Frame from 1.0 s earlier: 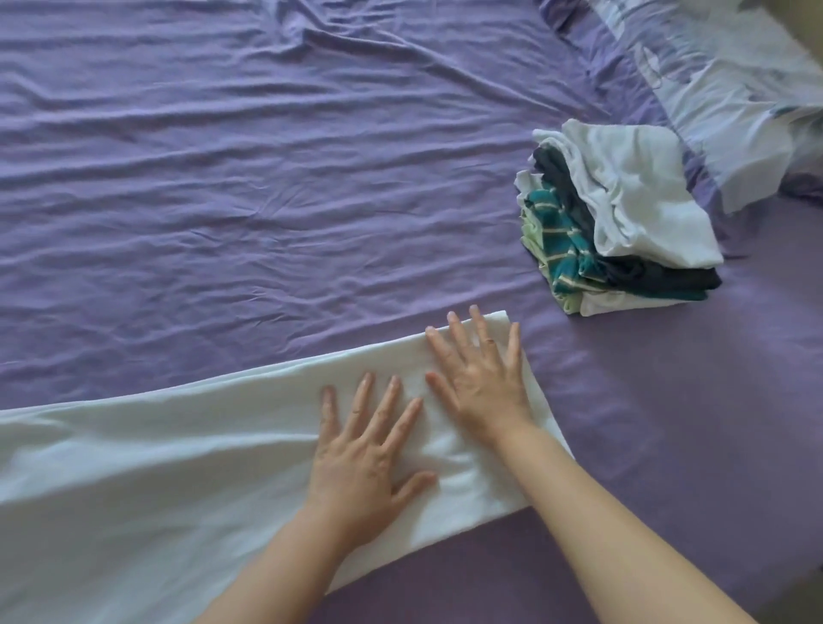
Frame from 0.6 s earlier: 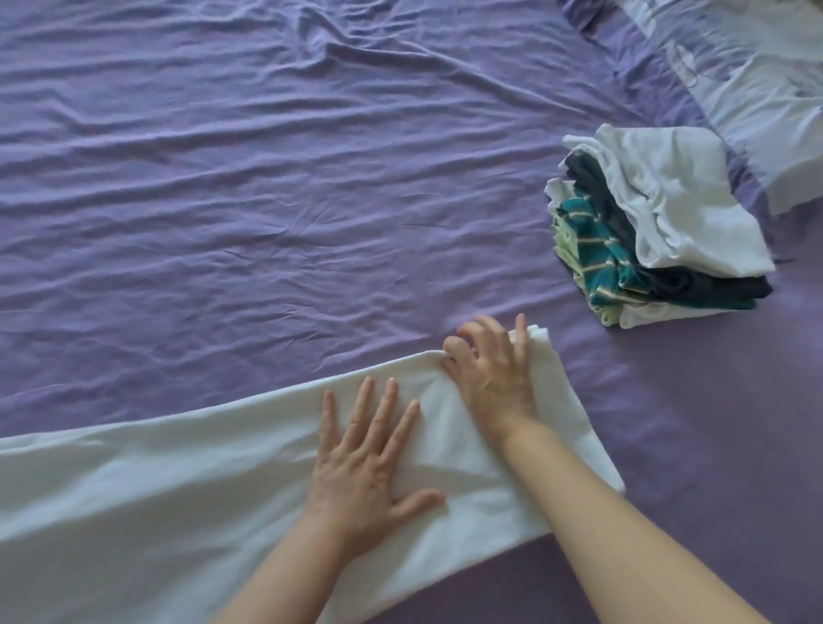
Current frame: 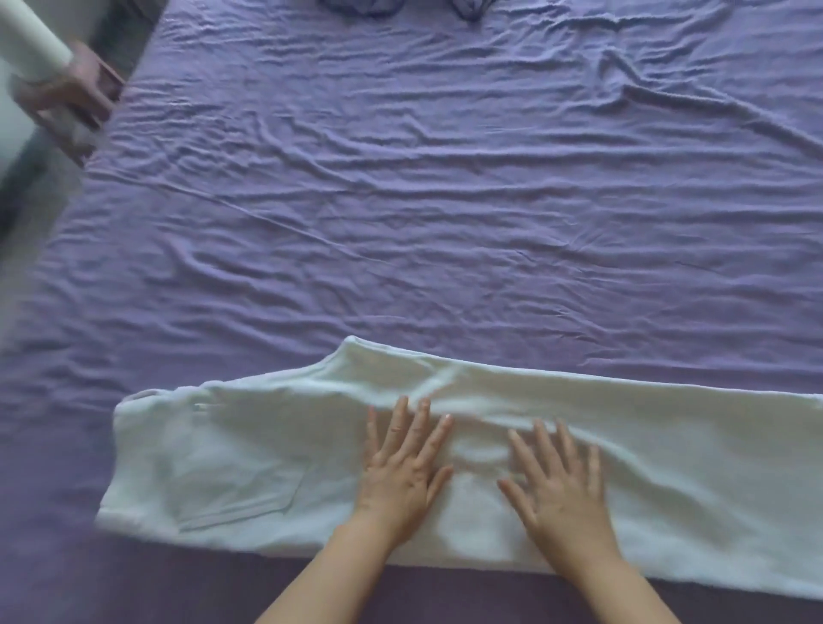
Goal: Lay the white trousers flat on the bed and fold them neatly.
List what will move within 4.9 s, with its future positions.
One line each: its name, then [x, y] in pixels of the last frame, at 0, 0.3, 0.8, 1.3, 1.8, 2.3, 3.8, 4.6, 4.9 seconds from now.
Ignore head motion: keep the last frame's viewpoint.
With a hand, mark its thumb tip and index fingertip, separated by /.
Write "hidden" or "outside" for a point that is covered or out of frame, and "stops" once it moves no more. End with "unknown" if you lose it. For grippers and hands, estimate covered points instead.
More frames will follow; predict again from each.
white trousers: [495, 463] [495, 463] [386, 451] [364, 450] [536, 482] [580, 466] [615, 480] [794, 512] [748, 483]
left hand: [447, 467]/[438, 424] [276, 475]/[274, 452] [185, 447]/[107, 404] [135, 356]/[179, 372] [438, 402]/[437, 363] [508, 461]/[503, 407] [474, 441]/[508, 395] outside outside
right hand: [507, 464]/[515, 438] [301, 487]/[326, 471] [164, 482]/[202, 420] [22, 524]/[130, 392] [436, 512]/[449, 444] [550, 507]/[548, 452] [496, 518]/[517, 448] outside outside

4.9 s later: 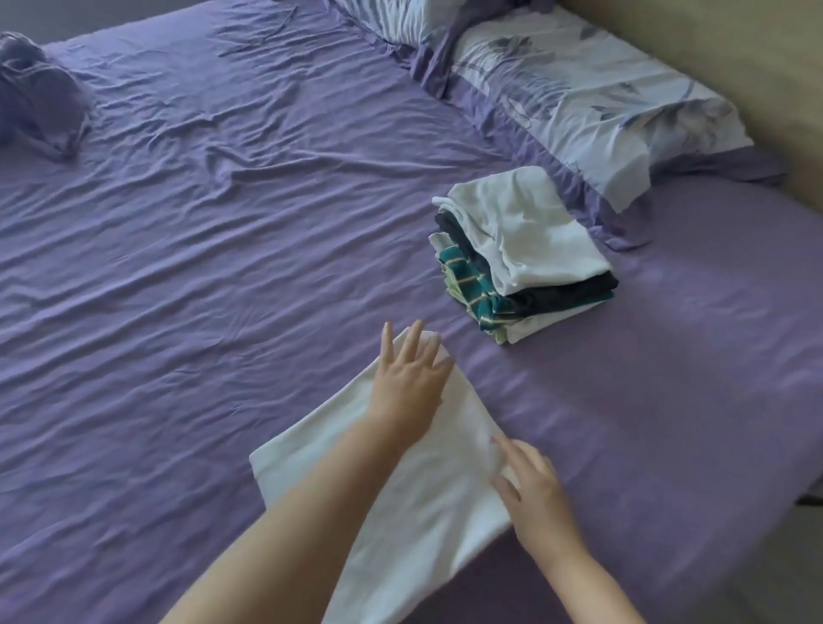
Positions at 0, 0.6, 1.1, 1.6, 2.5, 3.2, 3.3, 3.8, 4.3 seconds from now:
white trousers: [405, 476] [390, 473] [428, 469] [581, 442] [567, 436] stops
stack of folded clothes: [525, 253] [525, 253] [525, 253] [525, 253] [525, 253] [513, 256] [512, 256] [534, 241] [648, 356]
left hand: [441, 387]/[450, 350] [386, 495]/[352, 456] [387, 542]/[323, 486] [607, 529]/[538, 452] [615, 425]/[562, 366] [507, 233]/[431, 271] [500, 240]/[429, 279] [539, 212]/[514, 235] [654, 342]/[591, 359]
right hand: [494, 479]/[491, 434] [475, 468]/[480, 415] [517, 469]/[518, 411] [714, 447]/[706, 394] [619, 348]/[607, 319] [544, 235]/[553, 215] [546, 233]/[551, 215] [568, 228]/[569, 212] [710, 336]/[694, 304]

